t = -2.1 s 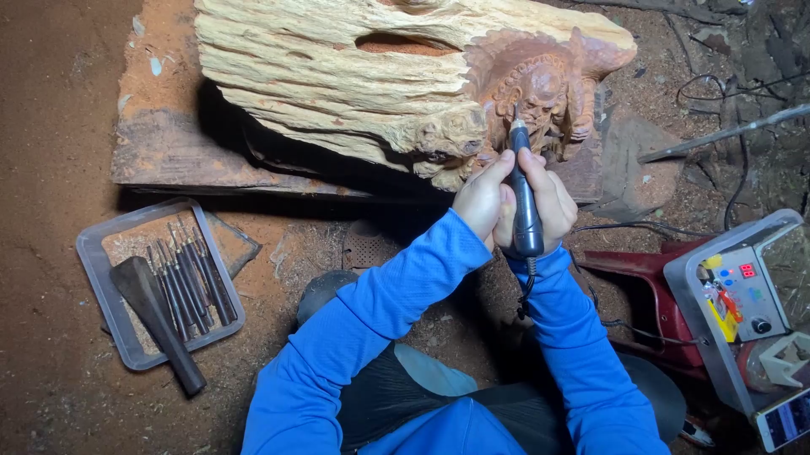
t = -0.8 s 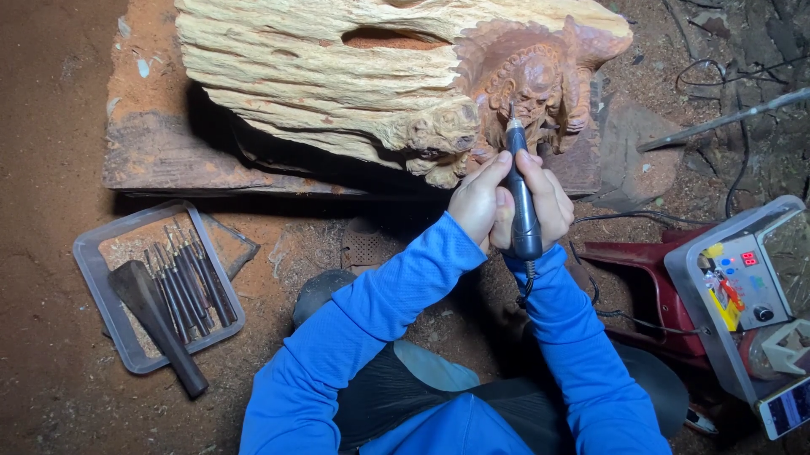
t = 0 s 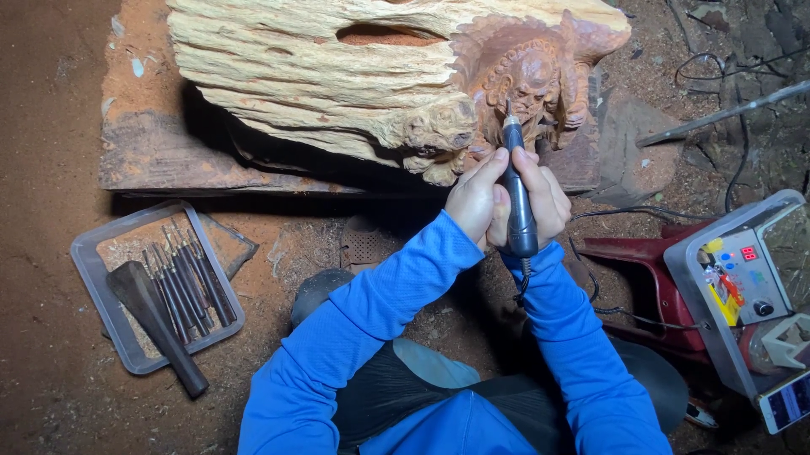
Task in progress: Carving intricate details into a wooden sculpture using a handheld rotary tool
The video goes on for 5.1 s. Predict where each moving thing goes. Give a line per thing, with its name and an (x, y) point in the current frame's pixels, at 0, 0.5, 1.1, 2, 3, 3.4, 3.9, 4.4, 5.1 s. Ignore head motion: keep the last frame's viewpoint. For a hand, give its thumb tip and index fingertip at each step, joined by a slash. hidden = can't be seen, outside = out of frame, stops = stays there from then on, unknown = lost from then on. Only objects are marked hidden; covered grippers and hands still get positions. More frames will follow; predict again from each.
left hand: (512, 143)/(520, 139) (513, 143)/(522, 139) (519, 145)/(528, 142) (514, 148)/(525, 145) (514, 152)/(526, 149) (514, 152)/(527, 150) (511, 153)/(526, 152) (510, 155)/(524, 158) (512, 154)/(525, 162)

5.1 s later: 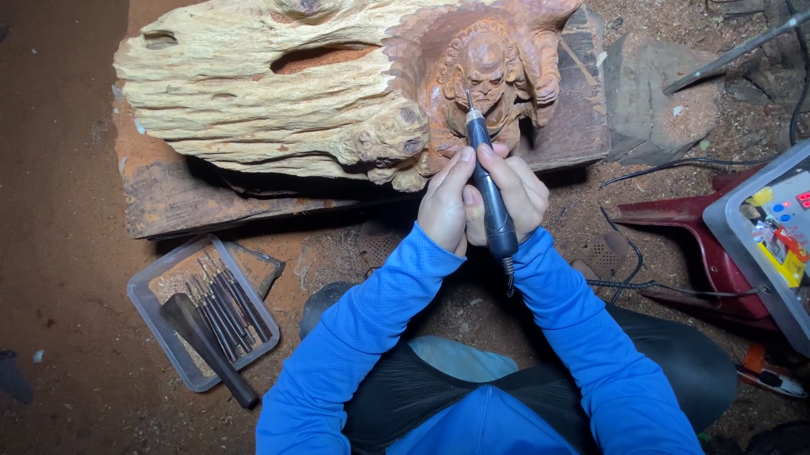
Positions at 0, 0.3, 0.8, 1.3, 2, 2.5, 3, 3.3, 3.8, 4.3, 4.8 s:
dark handheld rotary carving tool: (489, 182) (486, 181) (484, 181) (483, 180) (486, 183) (486, 184) (517, 193) (560, 172) (547, 167) (569, 166) (563, 159)
left hand: (474, 142)/(494, 146) (472, 143)/(494, 145) (469, 145)/(490, 143) (465, 145)/(484, 138) (475, 147)/(496, 149) (470, 144)/(493, 149) (500, 165)/(514, 157) (527, 153)/(532, 145) (514, 141)/(518, 134) (547, 143)/(546, 133) (542, 135)/(538, 123)
right hand: (465, 185)/(477, 148) (462, 185)/(474, 148) (460, 185)/(472, 148) (461, 184)/(473, 147) (463, 187)/(477, 150) (463, 187)/(477, 151) (490, 203)/(509, 153) (546, 173)/(540, 135) (527, 164)/(525, 129) (556, 164)/(555, 125) (550, 158)/(551, 127)

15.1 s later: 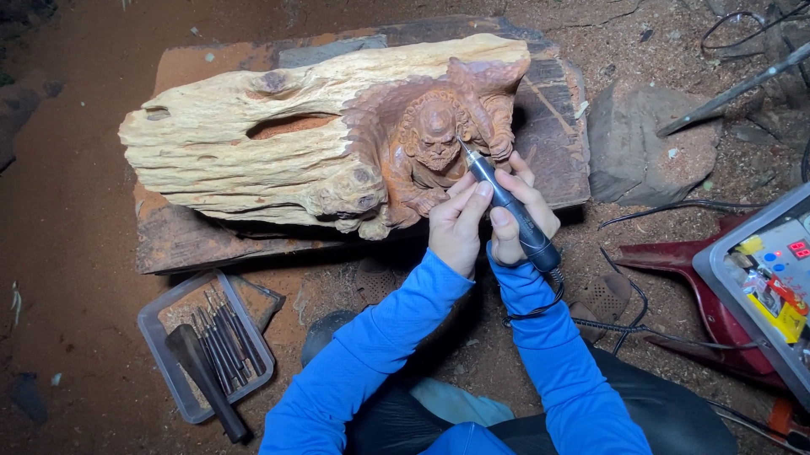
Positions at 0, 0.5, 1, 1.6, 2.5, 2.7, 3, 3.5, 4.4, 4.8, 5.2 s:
dark handheld rotary carving tool: (510, 210) (462, 217) (467, 261) (516, 275) (505, 294) (498, 286) (497, 289) (523, 305) (540, 283) (514, 242) (507, 237)
left hand: (488, 188)/(492, 175) (440, 184)/(475, 195) (452, 232)/(480, 235) (515, 244)/(526, 251) (512, 261)/(525, 271) (513, 253)/(517, 259) (507, 252)/(521, 255) (511, 262)/(526, 272) (517, 242)/(519, 233) (488, 206)/(492, 196) (481, 203)/(488, 192)
right hand: (495, 212)/(499, 175) (534, 236)/(535, 199) outside/(743, 433) outside outside outside outside (494, 329)/(535, 290) (525, 281)/(534, 242) (489, 237)/(499, 201) (482, 234)/(491, 197)

